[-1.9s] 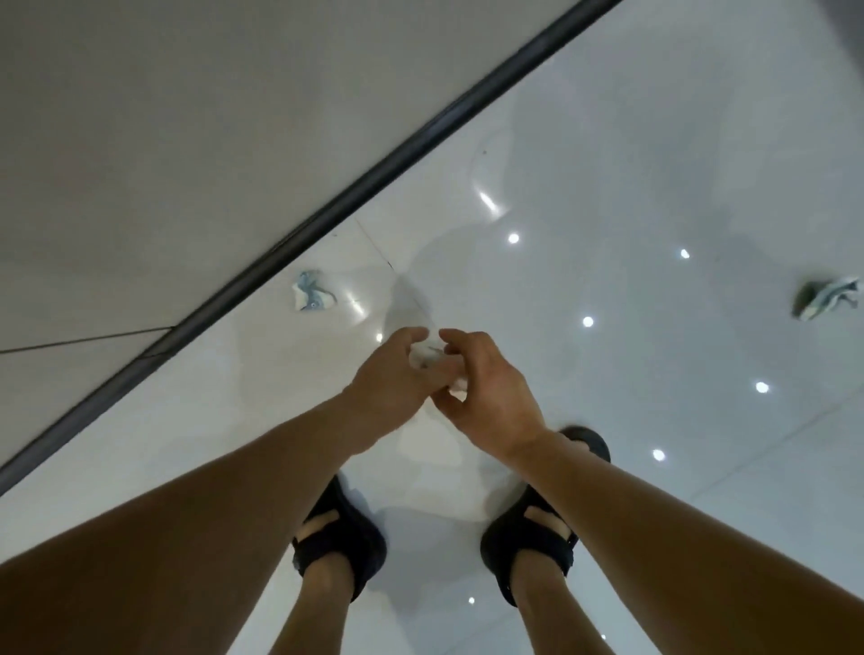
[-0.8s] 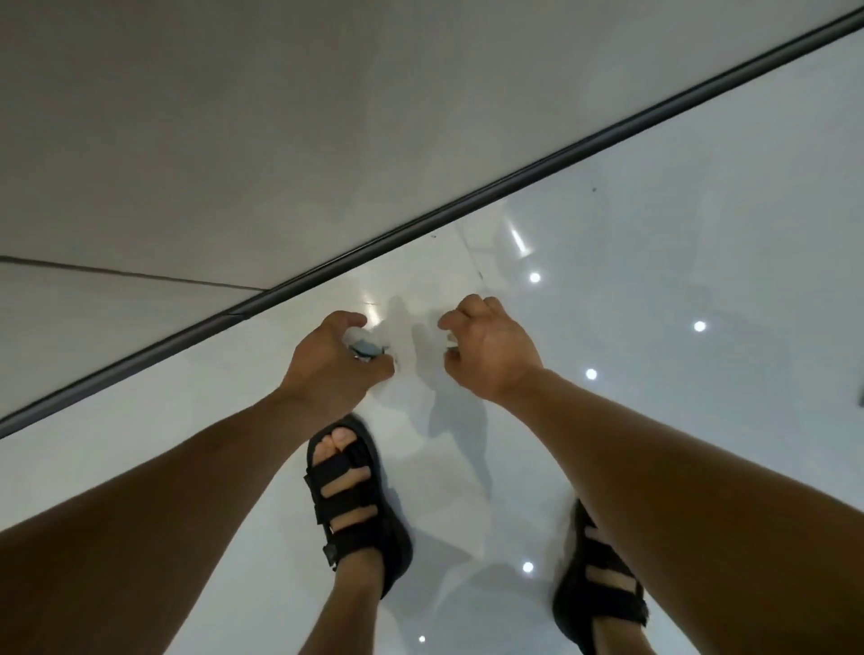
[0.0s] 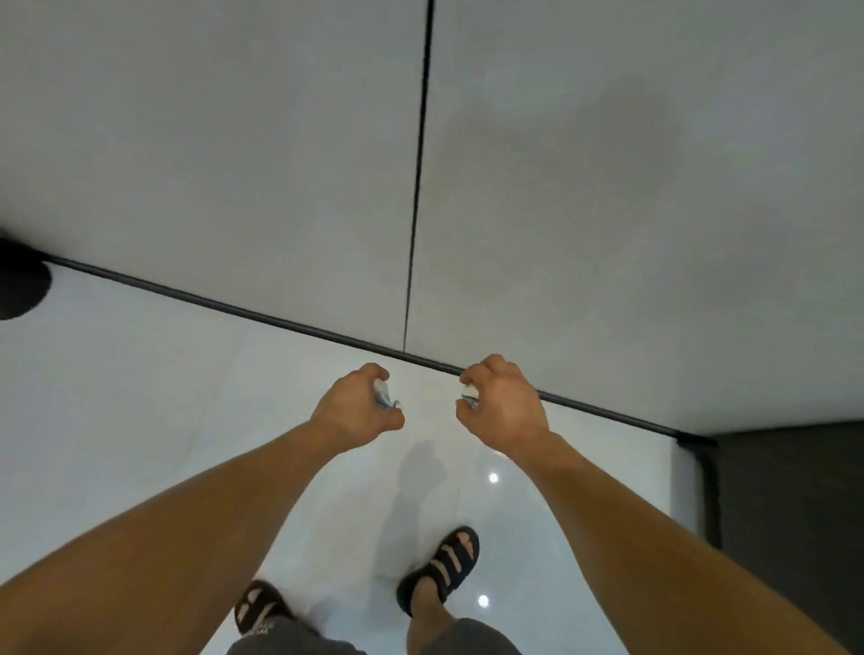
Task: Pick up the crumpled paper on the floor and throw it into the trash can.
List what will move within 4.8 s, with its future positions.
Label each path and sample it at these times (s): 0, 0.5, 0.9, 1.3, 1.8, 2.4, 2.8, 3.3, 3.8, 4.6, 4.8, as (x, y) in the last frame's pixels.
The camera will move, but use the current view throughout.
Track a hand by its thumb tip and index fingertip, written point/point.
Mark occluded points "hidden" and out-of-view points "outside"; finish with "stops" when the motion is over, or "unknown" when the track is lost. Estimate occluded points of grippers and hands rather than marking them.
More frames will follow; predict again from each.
crumpled white-blue paper cup: (385, 394) outside outside outside outside outside outside hidden hidden hidden hidden
crumpled blue-patterned paper cup: (470, 394) (20, 431) outside outside outside outside outside hidden hidden hidden hidden
left hand: (404, 413)/(387, 376) outside outside outside outside outside outside outside outside outside outside
right hand: (461, 395)/(463, 373) (6, 441)/(25, 402) outside outside outside outside outside outside outside outside outside

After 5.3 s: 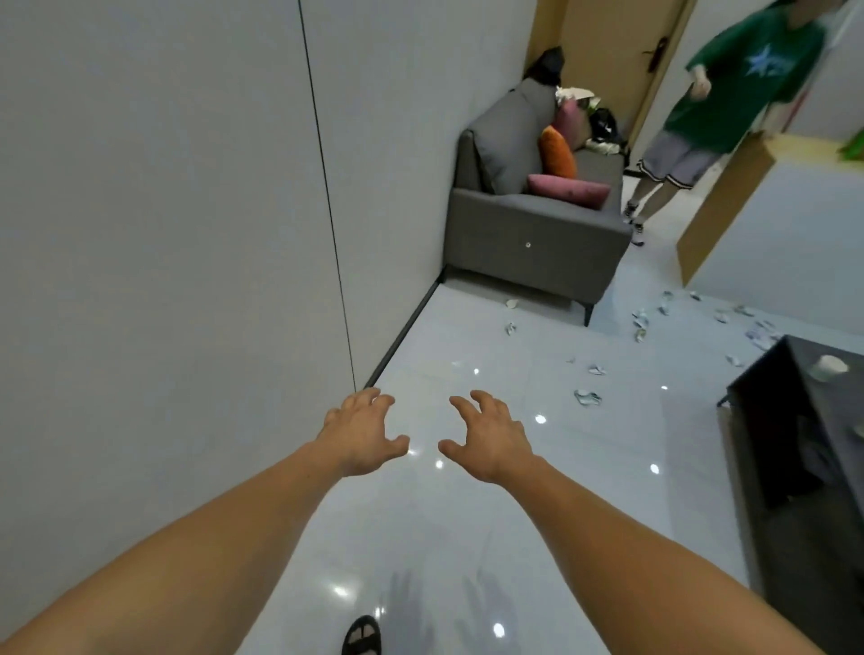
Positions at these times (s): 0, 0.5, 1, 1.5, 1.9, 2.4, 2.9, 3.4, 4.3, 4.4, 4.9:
small crumpled white paper cup: (510, 328) (510, 328) (510, 328) (510, 328) (510, 328) (510, 328) (509, 331) (494, 308) (480, 310) (478, 302) (464, 250)
crumpled green paper cup: (510, 303) (510, 303) (510, 303) (510, 303) (510, 303) (510, 303) (510, 303) (510, 303) (498, 307) (496, 303) (483, 244)
left hand: (407, 435)/(389, 392) (467, 340)/(457, 314) (529, 267)/(516, 252) (523, 224)/(515, 216) (521, 216)/(512, 213) (509, 270)/(499, 270) (497, 320)/(489, 323) (500, 307)/(498, 310) (486, 309)/(482, 311) (484, 302)/(480, 303) (471, 248)/(463, 250)
right hand: (441, 439)/(455, 394) (494, 359)/(510, 335) (554, 284)/(562, 268) (546, 242)/(554, 232) (539, 235)/(542, 227) (521, 282)/(520, 277) (507, 333)/(510, 326) (495, 313)/(494, 304) (500, 310)/(497, 309) (498, 305)/(494, 300) (485, 244)/(479, 241)

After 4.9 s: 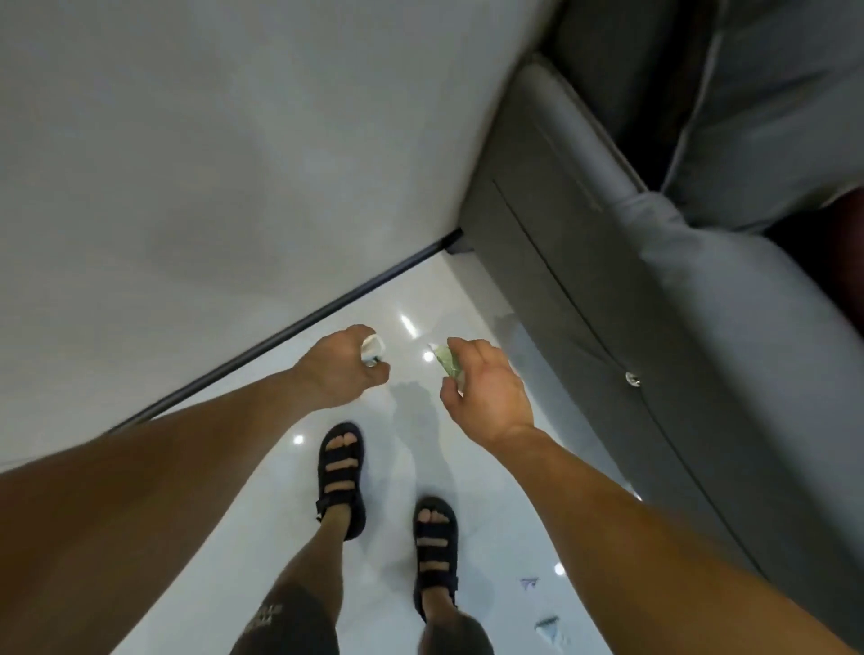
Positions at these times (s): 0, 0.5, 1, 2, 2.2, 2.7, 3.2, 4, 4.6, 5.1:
small crumpled white paper cup: (373, 350) outside hidden hidden hidden hidden hidden outside hidden hidden
crumpled green paper cup: (448, 362) outside hidden hidden hidden hidden hidden outside outside hidden
left hand: (389, 365)/(376, 342) outside unknown
right hand: (448, 374)/(452, 337) outside/(30, 645) unknown

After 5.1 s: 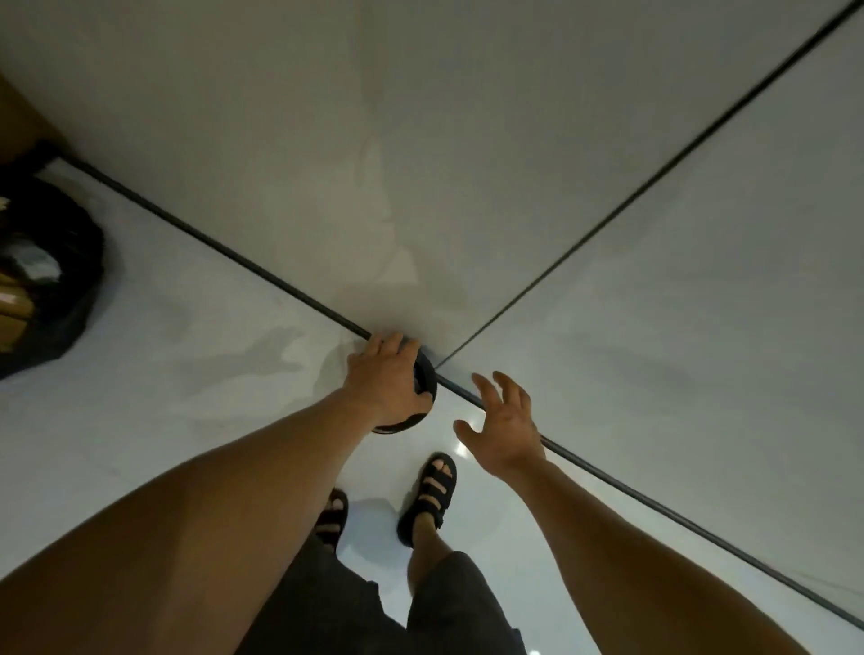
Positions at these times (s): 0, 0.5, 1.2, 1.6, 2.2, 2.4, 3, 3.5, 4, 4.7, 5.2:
left hand: (428, 396)/(414, 336) (628, 594)/(639, 479) outside outside outside outside outside outside outside outside outside
right hand: (456, 418)/(477, 369) outside/(749, 617) outside outside outside outside outside outside outside outside outside

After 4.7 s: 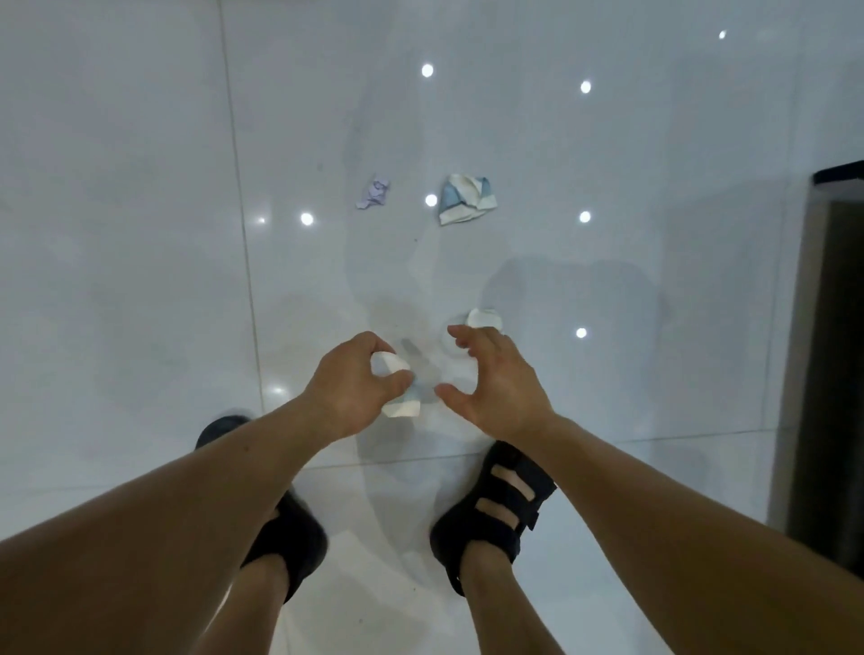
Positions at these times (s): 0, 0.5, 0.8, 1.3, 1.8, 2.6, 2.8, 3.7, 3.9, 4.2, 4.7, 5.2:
flattened white-blue paper cup: (397, 385) (340, 403) (304, 367) hidden hidden hidden hidden hidden hidden hidden outside outside
crushed white-blue paper cup: (483, 321) (458, 336) (420, 324) hidden hidden hidden hidden hidden hidden hidden outside hidden
left hand: (412, 369)/(393, 357) (353, 390)/(336, 378) (324, 366)/(298, 344) unknown
right hand: (437, 385)/(450, 327) (451, 345)/(463, 320) (401, 342)/(414, 293) unknown

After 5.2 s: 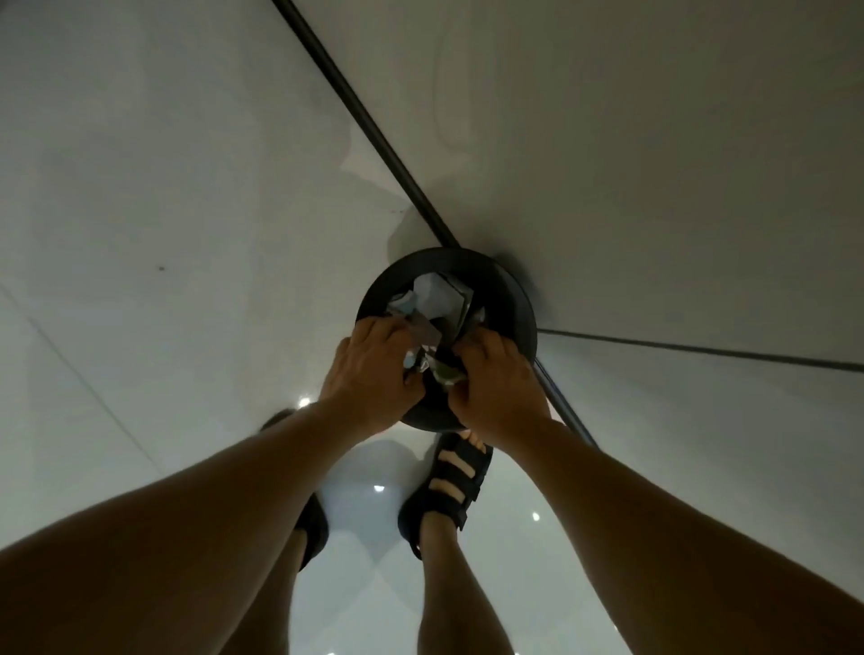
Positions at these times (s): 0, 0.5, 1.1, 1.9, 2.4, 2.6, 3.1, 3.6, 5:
left hand: (420, 375)/(418, 335) (397, 430)/(372, 277) unknown
right hand: (453, 383)/(457, 350) (526, 527)/(580, 392) unknown

